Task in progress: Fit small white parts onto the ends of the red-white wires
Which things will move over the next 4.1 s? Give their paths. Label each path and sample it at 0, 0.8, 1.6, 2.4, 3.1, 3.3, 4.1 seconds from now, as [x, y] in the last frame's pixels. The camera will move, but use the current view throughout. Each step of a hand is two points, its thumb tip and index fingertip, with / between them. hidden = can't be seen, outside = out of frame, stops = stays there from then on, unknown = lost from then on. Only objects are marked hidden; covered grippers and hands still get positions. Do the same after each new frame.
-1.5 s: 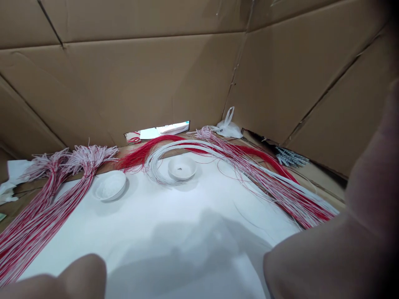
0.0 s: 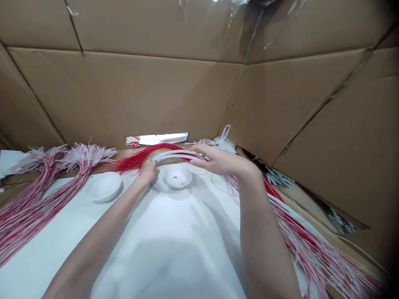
red-white wire pair: hidden hidden [155, 146] [162, 143] [111, 115] [98, 109] [137, 137]
right hand: [191, 160]/[186, 152] [187, 163]/[184, 154] [179, 161]/[175, 151] [173, 148]/[175, 156] [185, 168]/[183, 169] [180, 152]/[179, 156] [150, 133]/[132, 169]

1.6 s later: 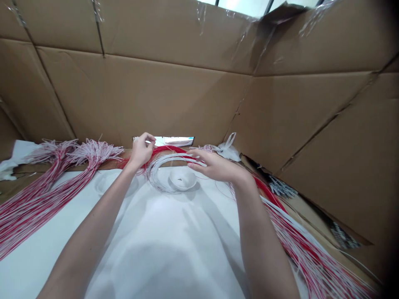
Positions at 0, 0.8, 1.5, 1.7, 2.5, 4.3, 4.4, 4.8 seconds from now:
red-white wire pair: [163, 147] [175, 144] [138, 115] [135, 110] [157, 137] [280, 109] [265, 145] [196, 207]
left hand: [154, 142]/[155, 141] [166, 133]/[159, 131] [81, 87]/[65, 86] [86, 93]/[57, 87] [133, 121]/[125, 116] [150, 160]/[149, 154] [157, 172]/[155, 166] [148, 195]/[146, 191]
right hand: [189, 163]/[184, 153] [184, 150]/[185, 158] [193, 171]/[190, 171] [189, 155]/[186, 159] [167, 134]/[146, 166] unknown

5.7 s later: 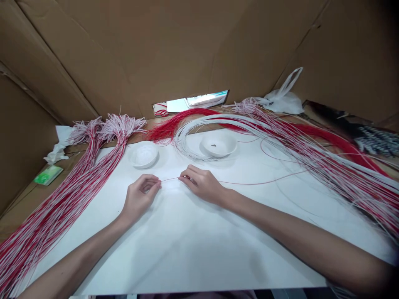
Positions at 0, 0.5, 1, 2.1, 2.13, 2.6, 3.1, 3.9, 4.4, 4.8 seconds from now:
red-white wire pair: [246, 184] [252, 177] [249, 193] [255, 195] [255, 196] [252, 195] stops
left hand: [160, 184]/[157, 180] [158, 182]/[155, 179] [167, 190]/[170, 189] [150, 160]/[151, 161] [149, 159]/[150, 161] [146, 155]/[147, 159] [164, 167]/[163, 172] [145, 156]/[148, 153] [147, 159]/[147, 160] [148, 159]/[147, 160]
right hand: [181, 178]/[181, 180] [188, 174]/[187, 174] [177, 189]/[173, 192] [177, 187]/[177, 193] stops

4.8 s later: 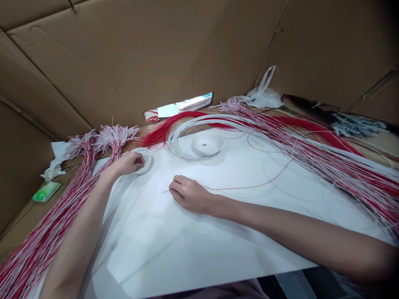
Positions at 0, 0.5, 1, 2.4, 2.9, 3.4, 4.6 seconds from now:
left hand: [142, 165]/[142, 167] [142, 159]/[143, 161] [140, 166]/[143, 167] [160, 175]/[163, 180] [138, 167]/[142, 169] [140, 163]/[141, 167] [141, 162]/[145, 162]

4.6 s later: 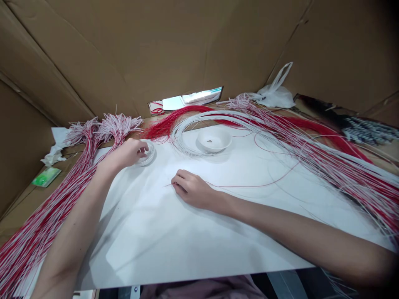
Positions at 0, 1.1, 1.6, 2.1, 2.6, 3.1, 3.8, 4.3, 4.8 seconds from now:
left hand: [145, 154]/[148, 154] [154, 150]/[156, 154] [162, 167]/[163, 173] [161, 164]/[166, 168] [141, 159]/[144, 160] [142, 156]/[144, 158] [162, 167]/[165, 172] [162, 168]/[165, 173] [161, 169]/[164, 175]
right hand: [176, 183]/[174, 188] [176, 183]/[174, 187] [176, 183]/[174, 188] [175, 184]/[174, 187] [176, 183]/[174, 187] [176, 181]/[174, 184] [180, 174]/[177, 176] stops

